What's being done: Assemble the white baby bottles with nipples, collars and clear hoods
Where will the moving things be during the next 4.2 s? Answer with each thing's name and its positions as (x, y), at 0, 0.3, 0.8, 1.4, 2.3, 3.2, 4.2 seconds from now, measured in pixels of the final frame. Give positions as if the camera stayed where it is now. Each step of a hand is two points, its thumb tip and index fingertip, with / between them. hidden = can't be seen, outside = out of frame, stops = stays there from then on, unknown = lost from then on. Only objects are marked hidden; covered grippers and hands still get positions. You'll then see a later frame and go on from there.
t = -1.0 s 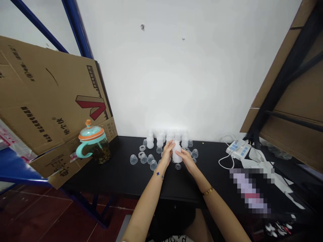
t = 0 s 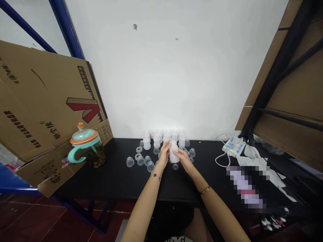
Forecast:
right hand: (173, 151)/(171, 149) (172, 151)/(170, 148) (173, 151)/(170, 148) (172, 153)/(173, 149) (172, 152)/(172, 148) (170, 154)/(173, 147) (169, 156)/(171, 149)

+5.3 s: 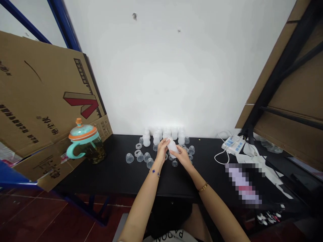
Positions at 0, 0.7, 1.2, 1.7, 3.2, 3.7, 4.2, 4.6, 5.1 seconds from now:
right hand: (170, 151)/(170, 146) (170, 151)/(170, 146) (171, 151)/(171, 145) (170, 151)/(171, 146) (171, 151)/(171, 148) (170, 153)/(169, 151) (171, 155)/(169, 153) (173, 154)/(169, 153) (176, 146)/(172, 146)

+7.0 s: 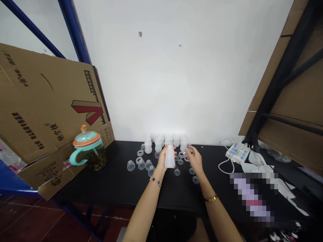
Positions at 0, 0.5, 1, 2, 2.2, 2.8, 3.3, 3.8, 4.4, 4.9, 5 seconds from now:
white baby bottle: (170, 157) (171, 156) (173, 156) (174, 156) (174, 157) (177, 162) stops
left hand: (167, 144)/(173, 146) (169, 144)/(175, 145) (169, 145)/(176, 147) (177, 150)/(177, 149) (177, 150)/(179, 149) (182, 155)/(182, 152) stops
right hand: (186, 148)/(187, 147) (191, 145)/(189, 145) (190, 147)/(189, 146) (189, 147)/(189, 147) (192, 146)/(191, 146) (196, 145)/(195, 145) (194, 145)/(193, 143) (190, 147)/(189, 143) (189, 147)/(187, 146) stops

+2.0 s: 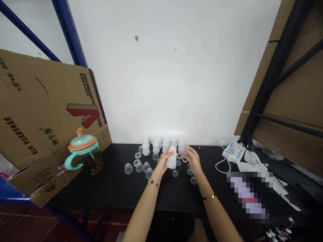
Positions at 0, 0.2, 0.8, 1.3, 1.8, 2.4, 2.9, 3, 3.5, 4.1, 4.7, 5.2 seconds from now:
white baby bottle: (172, 158) (172, 158) (175, 163) stops
left hand: (174, 152)/(174, 150) (174, 151)/(176, 150) (179, 156)/(179, 153) (180, 158)/(180, 154) (180, 157)/(180, 154) stops
right hand: (186, 148)/(186, 148) (189, 147)/(188, 147) (193, 146)/(192, 146) (191, 146)/(190, 144) (187, 148)/(186, 144) stops

